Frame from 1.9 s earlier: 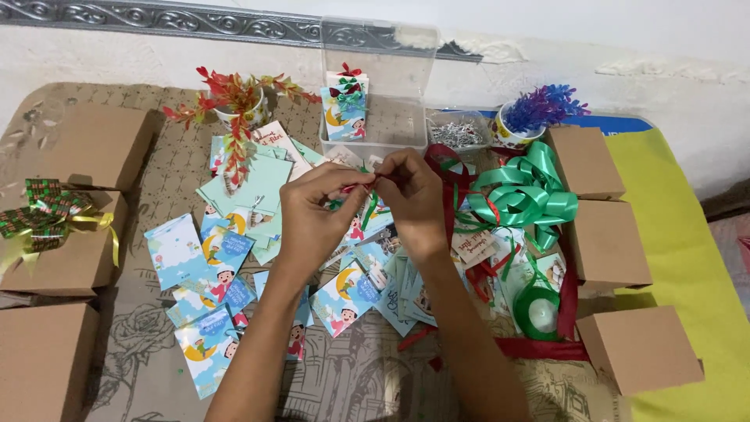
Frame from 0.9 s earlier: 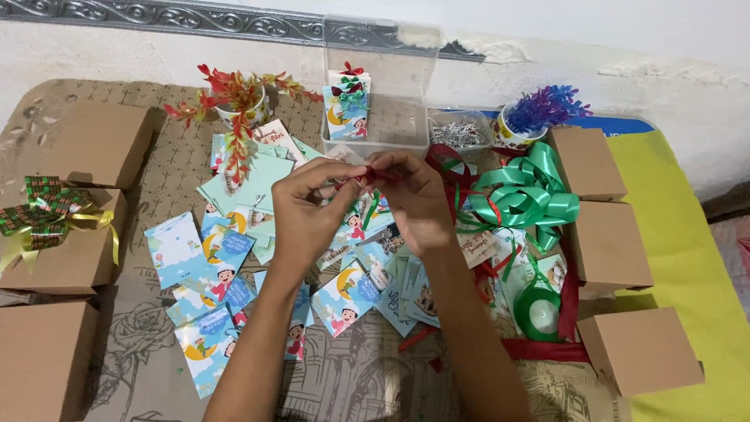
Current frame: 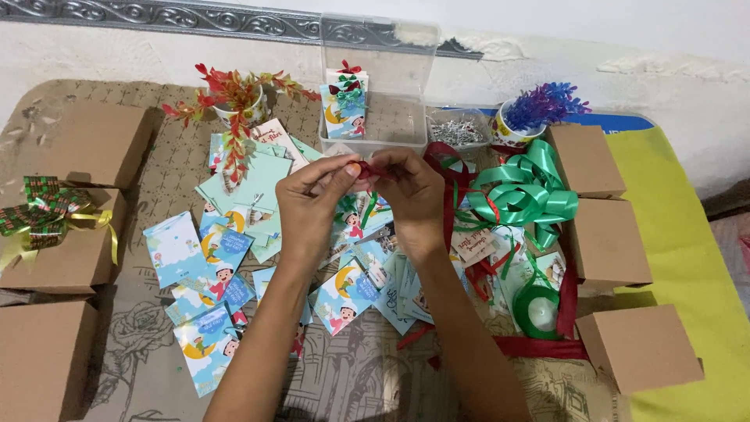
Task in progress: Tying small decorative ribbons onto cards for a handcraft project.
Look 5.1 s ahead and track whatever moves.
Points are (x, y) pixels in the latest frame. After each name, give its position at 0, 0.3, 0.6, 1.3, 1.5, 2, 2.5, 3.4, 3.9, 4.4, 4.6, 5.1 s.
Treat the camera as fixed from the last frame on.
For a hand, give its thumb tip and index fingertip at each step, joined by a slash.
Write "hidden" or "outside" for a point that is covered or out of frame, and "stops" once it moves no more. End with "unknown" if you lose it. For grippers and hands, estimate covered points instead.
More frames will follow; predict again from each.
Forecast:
small dark red ribbon bow: (366, 171) (362, 171) (363, 169) (349, 177) (348, 177) (352, 181) (362, 178) (361, 186) (365, 190) (355, 173) (356, 173) (352, 167)
left hand: (354, 168)/(356, 156) (347, 164)/(350, 154) (341, 163)/(345, 155) (326, 164)/(329, 159) (324, 164)/(327, 159) (335, 164)/(337, 155) (356, 174)/(360, 169) (374, 197)/(367, 171) (372, 197)/(368, 189) (355, 182)/(351, 176) (354, 180)/(351, 176) (355, 170)/(349, 163)
right hand: (374, 176)/(373, 162) (371, 174)/(370, 161) (371, 177)/(383, 156) (362, 194)/(377, 160) (361, 196)/(375, 160) (362, 196)/(371, 160) (364, 180)/(365, 174) (376, 175)/(371, 178) (376, 174)/(373, 175) (364, 190)/(366, 162) (365, 192)/(367, 163) (353, 185)/(353, 175)

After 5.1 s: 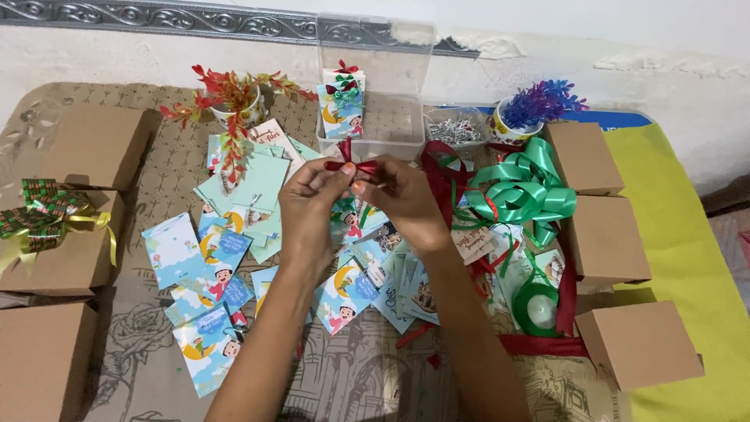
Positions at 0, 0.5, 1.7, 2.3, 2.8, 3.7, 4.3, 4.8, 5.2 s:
small dark red ribbon bow: (349, 165) (362, 163) (359, 175) (358, 171) (351, 164) (349, 181) (349, 176) (362, 178) (360, 170)
left hand: (352, 168)/(346, 161) (354, 166)/(356, 162) (356, 185)/(355, 178) (362, 181)/(361, 173) (348, 172)/(343, 160) (374, 188)/(364, 185) (363, 188)/(355, 175) (367, 183)/(359, 178) (360, 178)/(354, 171)
right hand: (351, 184)/(351, 174) (371, 173)/(367, 169) (369, 182)/(366, 176) (383, 176)/(380, 168) (356, 186)/(358, 168) (378, 170)/(371, 178) (394, 169)/(388, 162) (379, 172)/(375, 162) (368, 179)/(368, 169)

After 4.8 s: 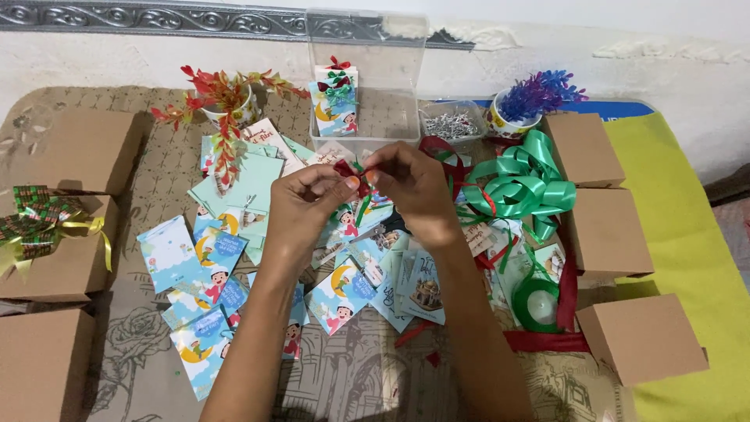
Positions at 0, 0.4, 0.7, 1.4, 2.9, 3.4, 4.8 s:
small dark red ribbon bow: (354, 177) (352, 169) (348, 169) (346, 171) (349, 171) (340, 176) (339, 166)
left hand: (359, 183)/(351, 177) (351, 178)/(345, 171) (359, 176)/(350, 168) (347, 174)/(341, 166) (338, 169)/(340, 164) (349, 189)/(335, 158) (344, 173)/(318, 140)
right hand: (370, 171)/(367, 160) (360, 178)/(360, 168) (357, 179)/(362, 171) (367, 174)/(365, 162) (361, 170)/(360, 164) (356, 181)/(361, 159) (341, 188)/(350, 157)

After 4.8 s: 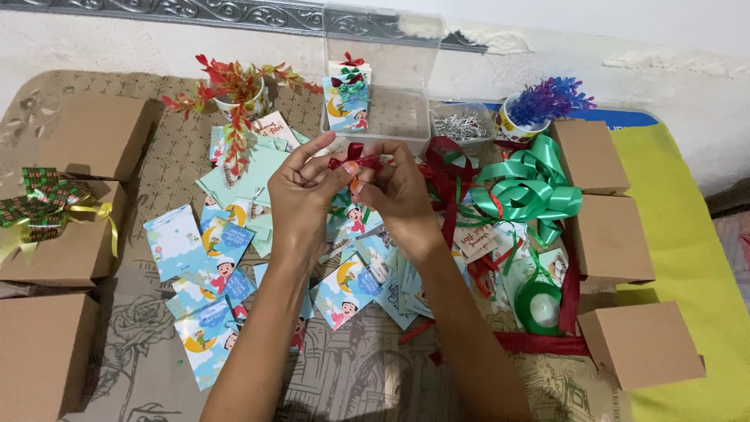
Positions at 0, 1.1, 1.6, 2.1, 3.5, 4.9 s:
small dark red ribbon bow: (354, 161) (364, 181) (363, 182) (375, 163) (376, 164) (374, 180)
left hand: (359, 168)/(334, 134) (371, 192)/(358, 148) (368, 188)/(355, 142) (363, 179)/(361, 165) (373, 183)/(364, 162) (380, 191)/(370, 158)
right hand: (355, 183)/(365, 152) (372, 172)/(366, 177) (380, 169)/(375, 176) (373, 175)/(378, 156) (379, 177)/(385, 158) (378, 178)/(375, 168)

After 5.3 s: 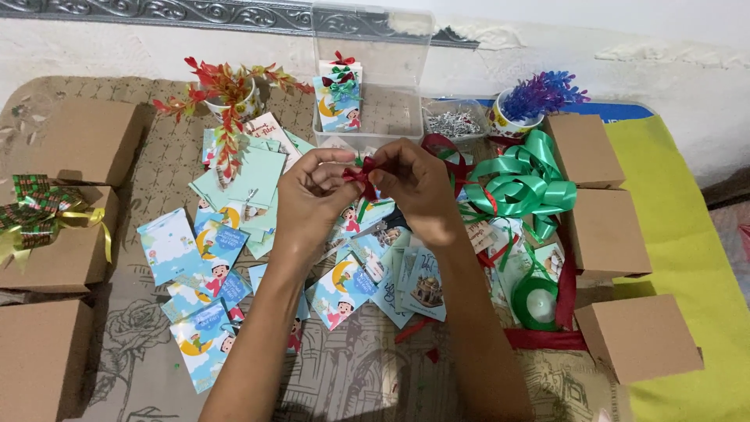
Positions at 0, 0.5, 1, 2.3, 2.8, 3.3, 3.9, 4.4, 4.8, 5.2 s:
small dark red ribbon bow: (363, 177) (361, 172) (356, 175) (356, 168) (357, 179) (350, 161) (352, 162) (343, 170) (348, 170) (354, 173)
left hand: (365, 187)/(353, 157) (371, 186)/(362, 158) (361, 193)/(352, 163) (356, 173)/(349, 163) (364, 180)/(355, 162) (345, 169)/(334, 167) (361, 172)/(339, 151) (355, 188)/(331, 140) (352, 184)/(331, 140) (350, 183)/(333, 140)
right hand: (373, 168)/(370, 164) (370, 164)/(364, 163) (374, 164)/(366, 166) (367, 167)/(363, 144) (366, 163)/(361, 166) (368, 168)/(362, 150) (355, 175)/(355, 170) (359, 187)/(358, 193) (366, 185)/(363, 192) (360, 180)/(362, 158)

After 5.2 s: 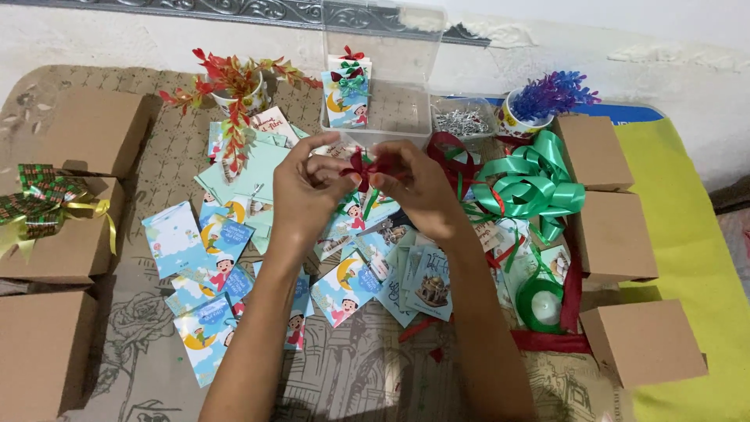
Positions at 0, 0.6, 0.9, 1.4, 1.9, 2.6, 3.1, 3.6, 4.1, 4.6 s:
small dark red ribbon bow: (362, 170) (360, 175) (367, 168) (360, 178) (346, 175) (308, 181) (313, 187) (317, 184) stops
thin green ribbon strip: (370, 203) (370, 203) (370, 203) (370, 203) (370, 203) (370, 203) (370, 203) (370, 203) (379, 176) (392, 147)
left hand: (358, 180)/(341, 137) (362, 172)/(355, 154) (363, 177)/(354, 149) (364, 179)/(350, 147) (348, 184)/(330, 133) (306, 182)/(298, 139) (308, 190)/(311, 156) (308, 175)/(305, 141) (308, 162)/(307, 138) (313, 162)/(314, 141)
right hand: (369, 178)/(370, 155) (367, 173)/(365, 163) (373, 164)/(370, 168) (364, 168)/(363, 168) (368, 166)/(365, 161) (366, 174)/(366, 177) (361, 194)/(351, 187) (408, 184)/(408, 172) (379, 184)/(387, 190) (407, 163)/(404, 171)

